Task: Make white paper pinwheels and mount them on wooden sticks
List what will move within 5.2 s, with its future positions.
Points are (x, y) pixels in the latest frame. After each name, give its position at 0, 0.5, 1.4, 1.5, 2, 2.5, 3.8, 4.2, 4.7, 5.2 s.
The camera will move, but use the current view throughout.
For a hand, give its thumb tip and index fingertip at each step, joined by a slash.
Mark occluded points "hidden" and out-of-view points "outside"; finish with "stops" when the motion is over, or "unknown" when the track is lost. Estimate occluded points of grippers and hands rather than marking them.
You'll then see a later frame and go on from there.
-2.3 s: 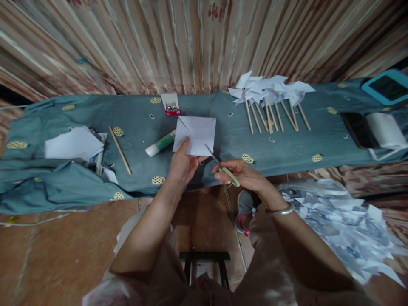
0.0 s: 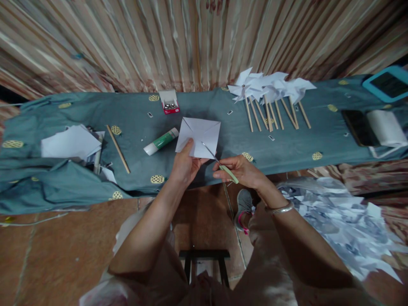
white paper square with diagonal slits: (198, 138) (199, 138) (198, 138) (198, 138) (190, 134) (205, 140) (210, 150) stops
green-handled scissors: (220, 164) (219, 163) (219, 164) (219, 164) (230, 162) (244, 142) (249, 137) (248, 140) stops
left hand: (194, 139)/(198, 132) (194, 140)/(199, 135) (194, 140)/(199, 136) (194, 140)/(199, 135) (186, 136)/(189, 131) (204, 139)/(208, 136) (190, 153)/(191, 161) (211, 169)/(218, 158) (214, 170)/(215, 157) (211, 174)/(213, 160)
right hand: (212, 179)/(217, 177) (211, 177)/(215, 177) (211, 177)/(215, 176) (210, 177)/(215, 176) (221, 176)/(226, 171) (246, 150)/(251, 140) (253, 146)/(260, 137) (252, 146)/(256, 139) (211, 145)/(220, 133) (225, 141)/(221, 134)

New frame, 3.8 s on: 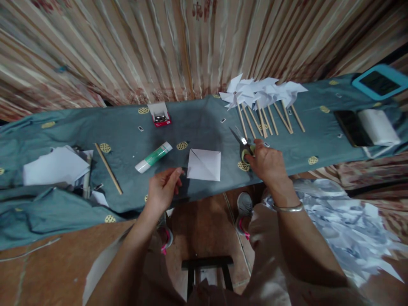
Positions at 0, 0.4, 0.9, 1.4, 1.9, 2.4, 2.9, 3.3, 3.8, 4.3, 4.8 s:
green and white glue stick: (155, 156) (155, 156) (155, 156) (155, 156) (155, 156) (156, 157) (190, 161) (209, 165) (224, 150) (222, 148) (218, 147)
white glue stick cap: (142, 167) (142, 167) (142, 167) (142, 167) (142, 167) (144, 166) (175, 176) (193, 179) (183, 174) (174, 170) (174, 170)
left hand: (185, 170)/(186, 178) (208, 184)/(214, 171) (211, 184)/(211, 169) (208, 188)/(209, 172) (191, 200)/(194, 184) (154, 170)/(147, 154) (184, 173)/(184, 167) (202, 178)/(204, 175) (184, 167)/(185, 152) (210, 192)/(211, 175) (210, 192)/(210, 174)
right hand: (249, 155)/(255, 145) (248, 156)/(252, 148) (206, 158)/(215, 144) (220, 151)/(216, 144) (221, 152)/(216, 146) (220, 148)/(218, 141) (205, 163)/(204, 158) (206, 165)/(208, 166) (219, 150)/(221, 154) (209, 158)/(217, 156) (206, 159)/(213, 156)

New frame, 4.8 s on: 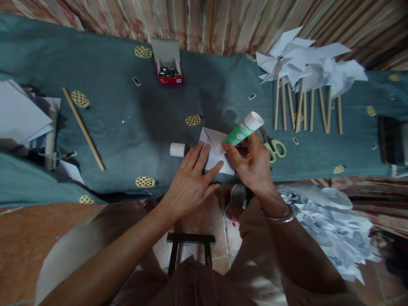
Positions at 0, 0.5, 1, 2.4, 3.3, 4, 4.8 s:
green and white glue stick: (241, 132) (237, 132) (227, 134) (238, 129) (242, 133) (234, 138) (237, 129)
right hand: (225, 145)/(233, 142) (220, 146)/(229, 140) (215, 151)/(220, 143) (222, 146)/(227, 139) (224, 150)/(231, 145) (220, 153)/(226, 148) (221, 146)/(227, 139)

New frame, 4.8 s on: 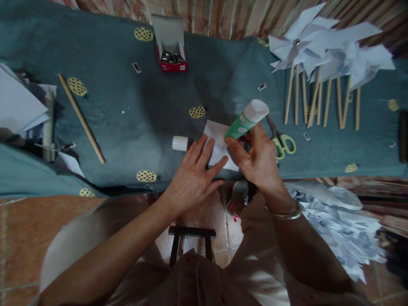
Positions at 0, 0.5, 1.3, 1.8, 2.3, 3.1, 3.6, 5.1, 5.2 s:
white paper square with diagonal slits: (222, 144) (222, 145) (221, 145) (234, 150) (234, 150) (234, 150) (234, 150) (225, 147) (225, 147)
green and white glue stick: (245, 122) (249, 124) (242, 129) (286, 118) (265, 127) (242, 133) (237, 136) (173, 113) (173, 113)
white glue stick cap: (180, 144) (180, 144) (180, 144) (180, 144) (193, 146) (207, 145) (211, 148) (154, 126) (154, 126)
right hand: (227, 139)/(233, 132) (231, 142)/(237, 134) (225, 144)/(232, 141) (281, 117)/(273, 124) (273, 122)/(261, 134) (251, 133)/(244, 135) (234, 138)/(233, 139) (249, 161)/(232, 145) (250, 163)/(231, 146)

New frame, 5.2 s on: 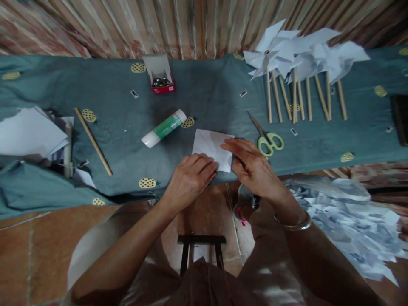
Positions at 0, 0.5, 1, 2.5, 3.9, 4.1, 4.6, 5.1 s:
white paper square with diagonal slits: (213, 150) (213, 151) (212, 153) (216, 156) (218, 148) (213, 143) (215, 142) (217, 142)
left hand: (215, 174)/(216, 166) (212, 173)/(215, 169) (211, 175)/(214, 172) (198, 159)/(203, 145) (200, 164)/(207, 154) (201, 167)/(210, 158) (207, 163)/(211, 159) (207, 160)/(211, 158)
right hand: (239, 163)/(220, 149) (234, 167)/(221, 155) (222, 168)/(219, 165) (228, 155)/(231, 143) (233, 142)/(235, 116) (230, 134)/(229, 110) (234, 139)/(221, 134) (237, 156)/(224, 157)

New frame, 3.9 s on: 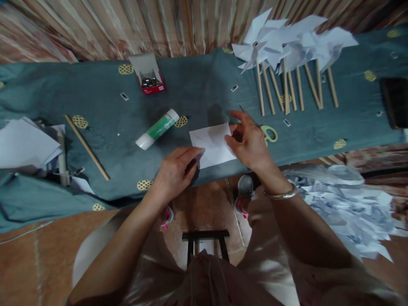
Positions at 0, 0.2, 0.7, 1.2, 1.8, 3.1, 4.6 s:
left hand: (196, 162)/(203, 152) (197, 165)/(205, 155) (203, 161)/(207, 156) (202, 158)/(206, 155) (206, 157)/(207, 155) stops
right hand: (227, 138)/(228, 112) (224, 130)/(221, 106) (228, 135)/(215, 131) (232, 151)/(220, 154) (214, 156)/(213, 157) (222, 149)/(216, 146) (228, 142)/(220, 128)

